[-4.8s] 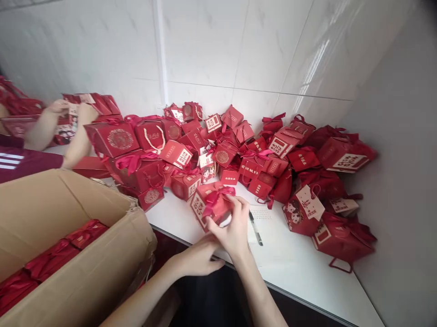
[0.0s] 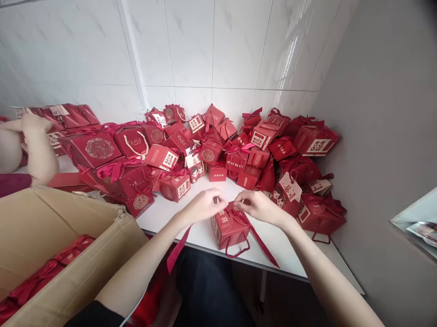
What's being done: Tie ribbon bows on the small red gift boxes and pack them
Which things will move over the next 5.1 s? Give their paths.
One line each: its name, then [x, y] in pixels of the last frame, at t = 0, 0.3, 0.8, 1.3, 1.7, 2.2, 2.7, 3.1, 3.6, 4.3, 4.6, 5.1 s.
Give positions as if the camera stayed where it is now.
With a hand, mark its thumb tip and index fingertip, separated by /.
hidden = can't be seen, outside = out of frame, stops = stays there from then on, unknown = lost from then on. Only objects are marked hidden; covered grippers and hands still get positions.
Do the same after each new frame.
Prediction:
small red gift box with cord handles: [230, 227] [232, 228] [233, 229] [232, 228] [233, 228] [233, 226] [234, 226] [229, 223] [228, 223] [227, 224] [227, 223] [213, 216]
red satin ribbon: [231, 208] [231, 211] [232, 212] [232, 209] [233, 209] [239, 212] [239, 210] [234, 211] [231, 203] [265, 204] [273, 206] [234, 197]
left hand: [225, 200]/[223, 205] [226, 215]/[227, 216] [225, 211]/[227, 213] [223, 209]/[225, 210] [224, 210]/[226, 211] [224, 210]/[226, 211] [229, 211]/[229, 212] [216, 191]/[219, 191] [192, 179]/[195, 181] [212, 198]/[210, 206] [211, 187]/[203, 196] [211, 155]/[203, 166]
right hand: [238, 204]/[237, 208] [236, 213]/[232, 217] [237, 214]/[234, 213] [234, 209]/[237, 212] [237, 210]/[237, 213] [249, 192]/[252, 205] [253, 208]/[259, 215] [275, 187]/[276, 195] [286, 194]/[285, 192] [340, 185]/[338, 189] [378, 191]/[359, 191] [278, 177]/[272, 179]

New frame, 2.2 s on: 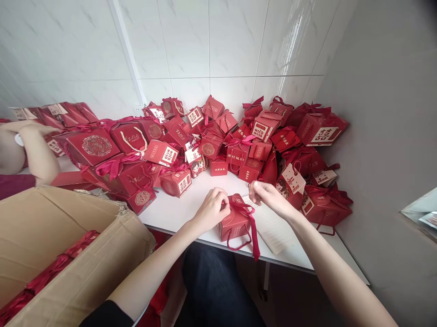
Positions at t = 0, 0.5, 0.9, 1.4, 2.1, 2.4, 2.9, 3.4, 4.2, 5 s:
small red gift box with cord handles: [234, 221] [235, 220] [229, 218] [228, 218] [228, 219] [228, 218] [212, 212] [204, 217] [204, 220] [203, 222]
red satin ribbon: [240, 207] [240, 205] [235, 206] [232, 198] [267, 198] [274, 200] [233, 192] [214, 178] [203, 152] [202, 154]
left hand: [225, 205]/[227, 206] [230, 206]/[230, 206] [216, 186]/[219, 186] [191, 175]/[194, 176] [213, 194]/[211, 202] [210, 182]/[203, 191] [208, 149]/[201, 161] [193, 146]/[192, 154] [202, 161]/[202, 155] [201, 148]/[197, 156]
right hand: [250, 187]/[253, 199] [253, 203]/[261, 210] [276, 181]/[277, 188] [288, 188]/[287, 185] [347, 176]/[345, 181] [391, 182]/[368, 183] [279, 170]/[273, 172] [223, 158]/[225, 162] [208, 149]/[215, 154] [197, 158]/[204, 153]

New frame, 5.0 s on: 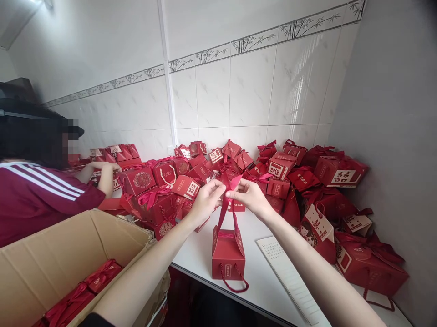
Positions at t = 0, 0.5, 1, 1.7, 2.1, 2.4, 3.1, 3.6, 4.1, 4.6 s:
red satin ribbon: [228, 192] [225, 192] [224, 197] [226, 196] [226, 194] [229, 194] [233, 230] [231, 238] stops
left hand: [228, 186]/[223, 192] [223, 183]/[220, 188] [221, 184]/[221, 188] [224, 191]/[226, 195] [222, 191]/[226, 195] [223, 192]/[226, 193] [190, 218]/[187, 224] [188, 232]/[183, 238] [202, 236]/[201, 227] [214, 237]/[209, 246]
right hand: [225, 195]/[229, 190] [229, 191]/[230, 193] [228, 208]/[225, 207] [233, 201]/[227, 196] [232, 194]/[231, 187] [235, 191]/[244, 177] [283, 226]/[290, 217] [296, 242]/[300, 234] [267, 234]/[266, 234] [244, 233]/[251, 248]

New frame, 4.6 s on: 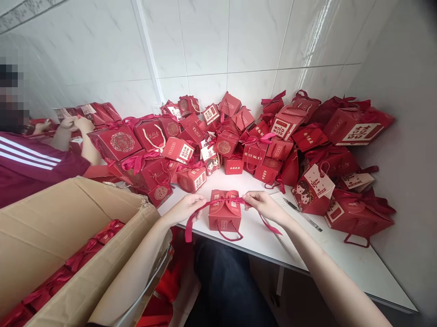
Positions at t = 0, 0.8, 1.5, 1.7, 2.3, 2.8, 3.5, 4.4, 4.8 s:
small red gift box with cord handles: [225, 212] [222, 215] [223, 217] [224, 220] [225, 223] [224, 224] [224, 223] [234, 226] [235, 225]
red satin ribbon: [225, 201] [224, 204] [225, 206] [226, 206] [227, 186] [225, 202] [226, 208] [233, 210] [233, 209]
left hand: [209, 199]/[205, 207] [207, 200]/[201, 212] [208, 200]/[203, 213] [214, 188]/[218, 198] [218, 165]/[226, 156] [194, 155]/[197, 159] [221, 205]/[223, 209] [228, 210]/[229, 212] [228, 210]/[230, 210]
right hand: [241, 194]/[247, 207] [240, 199]/[247, 207] [264, 202]/[257, 199] [250, 193]/[243, 182] [234, 160]/[237, 174] [273, 143]/[261, 176] [229, 206]/[229, 209] [238, 210]/[237, 214] [238, 210]/[238, 213]

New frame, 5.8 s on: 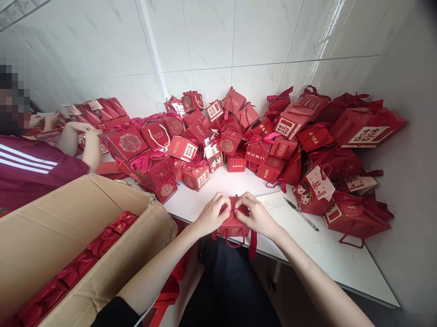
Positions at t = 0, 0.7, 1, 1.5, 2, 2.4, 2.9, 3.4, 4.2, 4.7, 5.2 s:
small red gift box with cord handles: [233, 221] [235, 216] [238, 215] [238, 215] [240, 218] [238, 218] stops
red satin ribbon: [233, 209] [235, 206] [236, 207] [237, 208] [239, 207] [240, 201] [240, 201] [241, 203] stops
left hand: [227, 207]/[229, 210] [229, 211]/[231, 211] [231, 210]/[232, 212] [230, 210]/[231, 211] [232, 213]/[233, 209] [231, 207]/[232, 206] [208, 189]/[209, 194] [206, 192]/[204, 196] [207, 200]/[206, 198] [188, 201]/[185, 204] [203, 200]/[200, 207]
right hand: [238, 209]/[236, 211] [238, 206]/[239, 208] [241, 210]/[241, 211] [243, 203]/[248, 208] [249, 196]/[249, 205] [255, 196]/[257, 205] [280, 187]/[279, 192] [301, 193]/[306, 196] [336, 203]/[329, 207] [307, 199]/[297, 210] [292, 205]/[292, 203]

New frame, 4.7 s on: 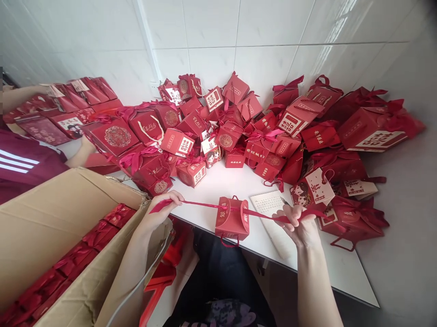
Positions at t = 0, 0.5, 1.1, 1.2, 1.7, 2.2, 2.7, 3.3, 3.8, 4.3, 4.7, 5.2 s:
small red gift box with cord handles: [232, 219] [232, 219] [232, 221] [232, 223] [230, 226] [228, 225] [223, 221] [221, 221] [221, 219] [221, 218] [222, 217] [218, 216]
red satin ribbon: [236, 210] [238, 208] [243, 208] [243, 208] [233, 179] [233, 183] [231, 176] [230, 158] [232, 159] [229, 166] [230, 163] [227, 167]
left hand: [182, 203]/[179, 207] [198, 203]/[195, 209] [195, 180]/[190, 178] [204, 174]/[201, 173] [226, 153]/[227, 163] [233, 153]/[233, 161] [232, 151]/[224, 153] [237, 159]/[242, 154] [235, 150]/[234, 161] [234, 149]/[236, 158] [233, 159]/[238, 165] [224, 157]/[230, 161]
right hand: [307, 211]/[294, 219] [289, 211]/[289, 208] [297, 184]/[279, 180] [277, 180]/[263, 177] [245, 195]/[239, 159] [239, 184]/[235, 180] [244, 172]/[242, 171] [232, 156]/[237, 167] [236, 156]/[242, 159] [232, 178]/[227, 179] [236, 171]/[236, 156] [236, 168]/[241, 159]

